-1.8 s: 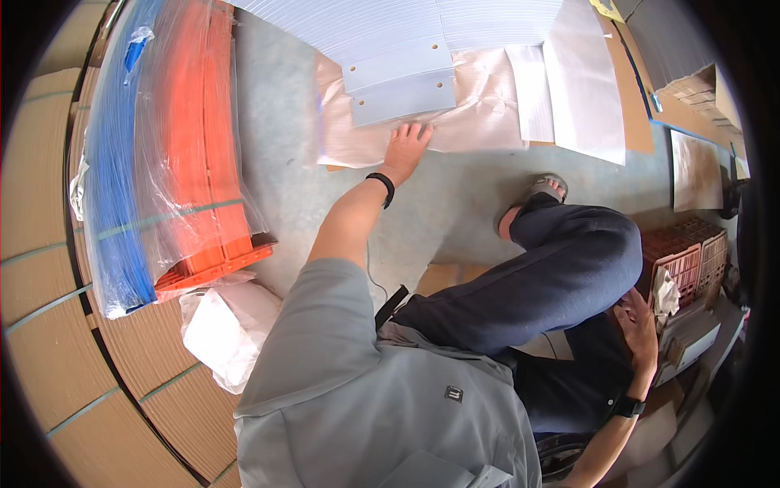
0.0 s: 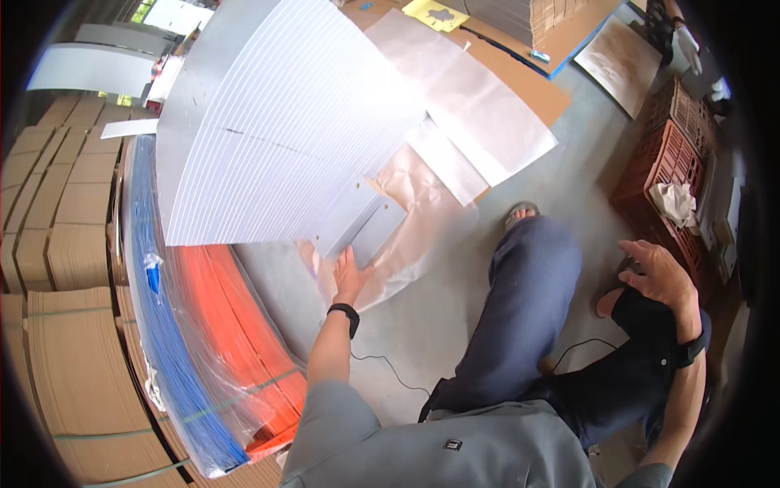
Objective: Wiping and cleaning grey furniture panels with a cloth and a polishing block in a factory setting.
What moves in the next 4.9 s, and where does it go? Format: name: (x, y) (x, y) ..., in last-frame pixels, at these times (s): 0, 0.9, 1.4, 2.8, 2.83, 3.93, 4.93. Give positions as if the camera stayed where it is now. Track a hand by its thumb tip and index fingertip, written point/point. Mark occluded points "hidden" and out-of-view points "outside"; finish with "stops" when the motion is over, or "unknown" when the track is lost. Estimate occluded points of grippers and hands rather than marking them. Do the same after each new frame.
grey panel with two holes: (372, 232) (386, 245) (642, 126) (637, 187) (633, 186) (612, 186) (624, 236)
off-white wiping cloth: (674, 204) (674, 204) (674, 204) (691, 142) (694, 136) (613, 224) (690, 159)
left hand: (371, 270)/(347, 246) (392, 288)/(373, 272) (623, 212)/(586, 150) (626, 137)/(653, 158) (619, 137)/(648, 159) (589, 129)/(632, 140) (619, 175)/(649, 206)
right hand: (629, 281)/(626, 247) (615, 259)/(617, 225) (682, 194)/(653, 154) (710, 182)/(710, 172) (705, 158)/(703, 149) (626, 230)/(630, 187) (696, 164)/(700, 139)

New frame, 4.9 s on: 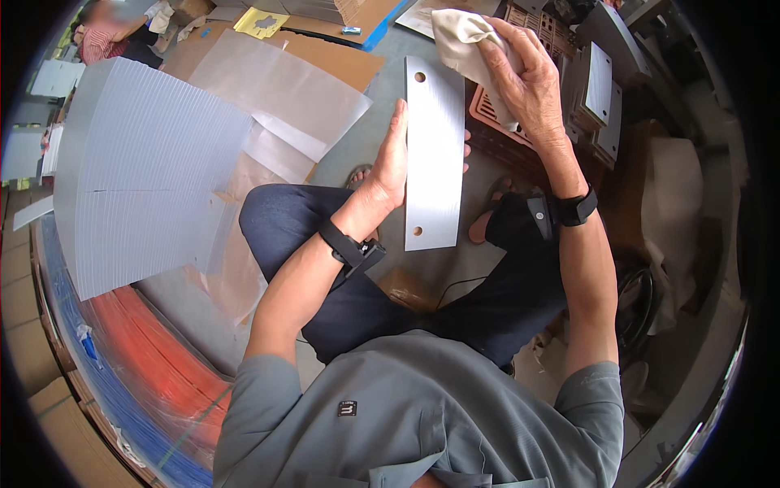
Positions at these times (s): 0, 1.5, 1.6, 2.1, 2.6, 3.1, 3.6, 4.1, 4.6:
grey panel with two holes: (434, 154) (431, 132) (447, 156) (432, 141) (435, 148) (452, 146) (429, 126) (393, 88) (398, 97)
off-white wiping cloth: (470, 51) (467, 126) (490, 108) (516, 84) (430, 84) (559, 52) (440, 96) (418, 195) (394, 143)
left hand: (395, 101)/(455, 116) (416, 115)/(404, 98) (437, 130)/(431, 114) (416, 126)/(450, 127) (409, 120)/(458, 132) (418, 126)/(471, 142) (398, 107)/(453, 114) (355, 78)/(417, 73) (360, 84)/(417, 82)
right hand: (480, 52)/(481, 28) (445, 121)/(450, 103) (471, 89)/(476, 79) (520, 49)/(516, 44) (426, 89)/(422, 51) (560, 46)/(568, 31) (454, 109)/(451, 85) (438, 203)/(425, 180) (403, 166)/(407, 123)

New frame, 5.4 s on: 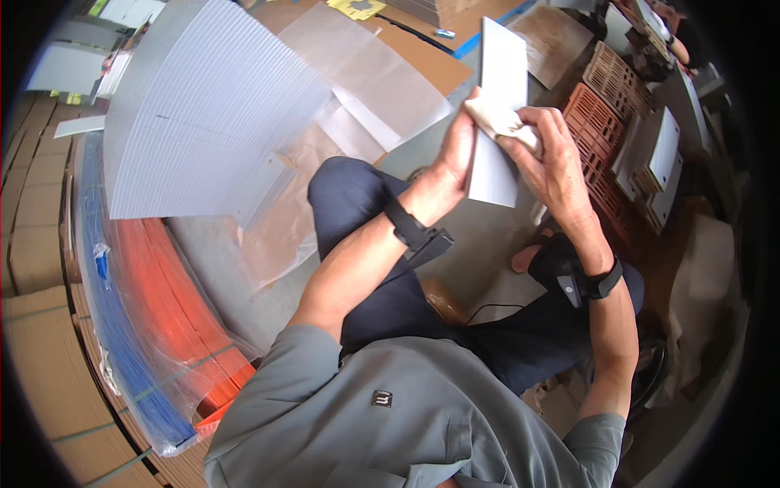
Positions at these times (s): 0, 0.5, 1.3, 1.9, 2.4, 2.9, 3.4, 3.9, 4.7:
grey panel with two holes: (500, 112) (317, 84) (263, 186) stops
off-white wiping cloth: (502, 122) (512, 175) (488, 198) (489, 202) (503, 202) (501, 199) (505, 205) stops
left hand: (471, 87)/(521, 108) (255, 54)/(310, 40) (270, 207)/(258, 185) (272, 199)/(266, 180) (252, 237)/(252, 237) (241, 229)/(246, 228) (262, 226)/(254, 224) (317, 243)/(300, 228) (305, 239)/(301, 231)
right hand: (512, 147)/(521, 120) (527, 188)/(523, 165) (503, 206)/(497, 188) (504, 210)/(497, 192) (514, 206)/(506, 192) (509, 202)/(504, 189) (515, 207)/(510, 194) (516, 208)/(512, 196) (516, 212)/(517, 200)

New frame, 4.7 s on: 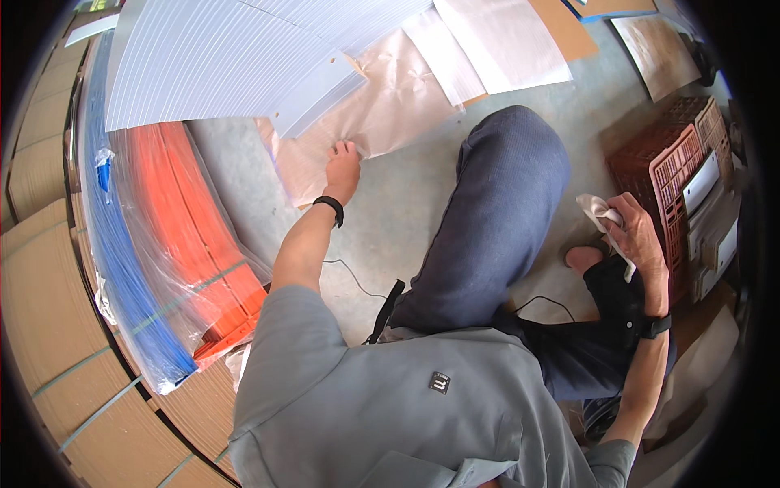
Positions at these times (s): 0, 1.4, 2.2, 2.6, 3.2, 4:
off-white wiping cloth: (600, 215) (641, 215) (653, 231) (644, 257) (655, 262) (708, 214)
grey panel with two holes: hidden hidden hidden (711, 194) (711, 194) (699, 225)
left hand: (351, 159)/(348, 148) (347, 159)/(343, 151) (341, 163)/(332, 151) (630, 84)/(626, 64) (671, 167)/(661, 138) (693, 224)/(690, 211)
right hand: (607, 222)/(611, 209) (640, 214)/(646, 210) (657, 224)/(660, 219) (649, 270)/(651, 266) (656, 279)/(658, 272) (701, 233)/(712, 227)

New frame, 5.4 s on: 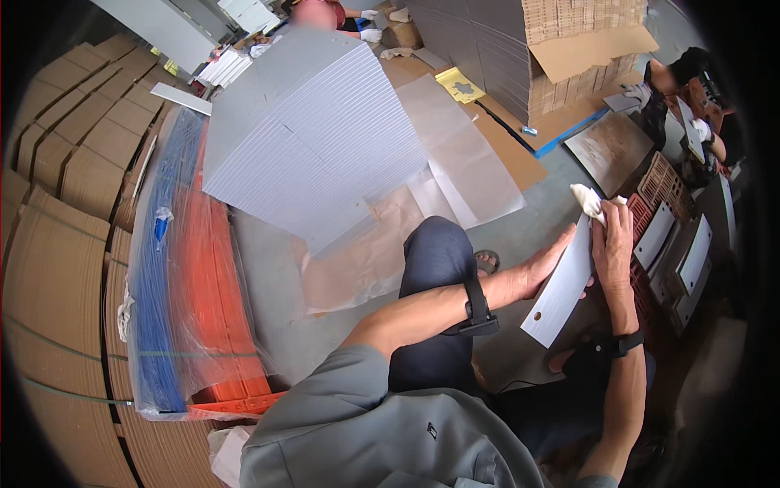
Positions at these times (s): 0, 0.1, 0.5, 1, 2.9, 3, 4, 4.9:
off-white wiping cloth: (591, 203) (572, 217) (522, 313) (594, 262) (560, 315) (566, 303) (566, 302) (533, 277)
grey panel with two holes: (564, 278) (564, 262) (544, 226) (533, 203) (518, 194) (520, 194) (506, 166) (513, 174)
left hand: (571, 224)/(592, 251) (562, 215)/(584, 235) (533, 193)/(559, 214) (521, 175)/(540, 183) (495, 165)/(500, 170) (496, 165)/(500, 169) (476, 146)/(481, 149) (489, 163)/(489, 169)
right hand: (598, 222)/(602, 204) (580, 236)/(583, 218) (544, 319)/(535, 305) (604, 281)/(609, 263) (559, 310)/(565, 295) (564, 299)/(571, 286) (563, 289)/(566, 283) (550, 242)/(541, 245)

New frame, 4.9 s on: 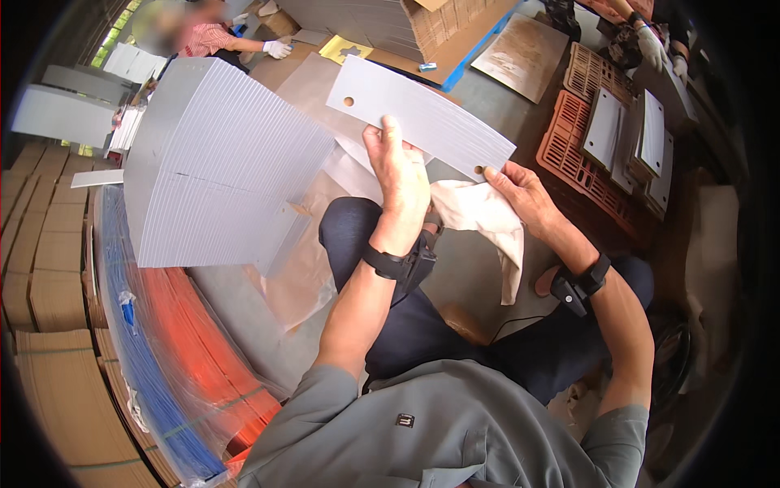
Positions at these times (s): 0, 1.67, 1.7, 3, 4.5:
off-white wiping cloth: (483, 217) (515, 231) (515, 231) (551, 139) (514, 157)
grey panel with two holes: (422, 118) (461, 135) (462, 135) (474, 152) (269, 235)
left hand: (386, 118)/(392, 124) (452, 136)/(455, 138) (453, 136)/(456, 137) (456, 144)/(452, 166) (255, 250)/(264, 240)
right hand: (487, 175)/(480, 181) (496, 175)/(487, 175) (496, 174)/(487, 175) (586, 100)/(579, 96) (541, 124)/(545, 117)

